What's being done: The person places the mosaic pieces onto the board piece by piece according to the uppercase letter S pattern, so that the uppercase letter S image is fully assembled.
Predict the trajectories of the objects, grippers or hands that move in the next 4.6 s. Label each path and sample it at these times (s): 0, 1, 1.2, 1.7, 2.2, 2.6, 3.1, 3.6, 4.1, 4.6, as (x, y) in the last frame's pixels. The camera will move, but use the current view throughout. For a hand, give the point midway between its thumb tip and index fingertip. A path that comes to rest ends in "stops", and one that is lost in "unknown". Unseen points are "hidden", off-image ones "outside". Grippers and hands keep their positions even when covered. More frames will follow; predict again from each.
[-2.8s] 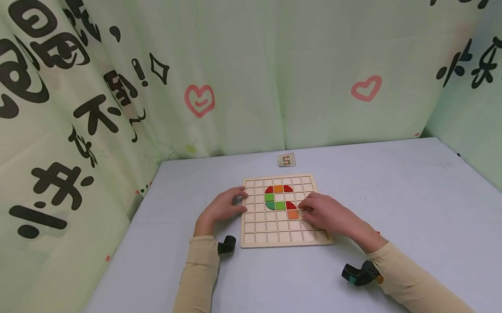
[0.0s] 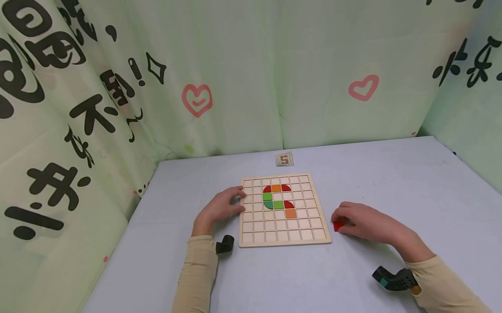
red quarter-circle tile: (338, 226) (305, 226) (299, 224) (292, 223) stops
right hand: (339, 226) (308, 226) (303, 225) (298, 221) (298, 223) (297, 222) (296, 222) (324, 215) (357, 222) (353, 226)

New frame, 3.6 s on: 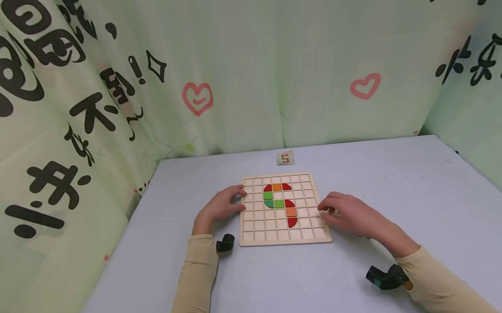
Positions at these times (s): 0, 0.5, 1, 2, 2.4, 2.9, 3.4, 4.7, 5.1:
orange square tile: hidden (358, 230) (356, 225) (352, 219) (351, 221) (349, 220) (322, 218) (290, 222) (284, 223)
right hand: (325, 214) (358, 221) (354, 225) (351, 221) (351, 222) (348, 220) (325, 219) (295, 223) (288, 223)

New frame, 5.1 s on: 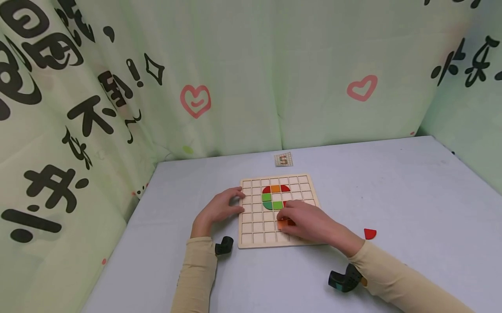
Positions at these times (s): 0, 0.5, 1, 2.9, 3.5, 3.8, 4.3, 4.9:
red quarter-circle tile: (369, 234) (369, 234) (369, 234) (367, 232) (351, 222) (348, 219) (309, 213) (283, 218)
right hand: (287, 224) (287, 224) (287, 224) (368, 232) (354, 224) (351, 220) (314, 214) (289, 219)

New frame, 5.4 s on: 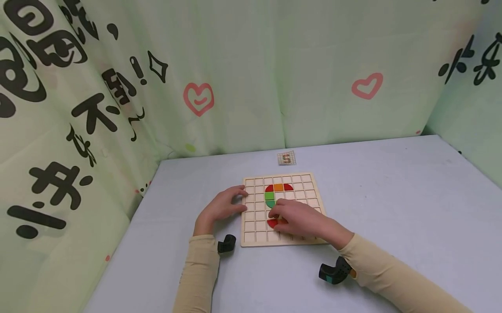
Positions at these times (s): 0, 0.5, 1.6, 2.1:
right hand: (278, 222) (278, 223) (289, 210) (327, 184)

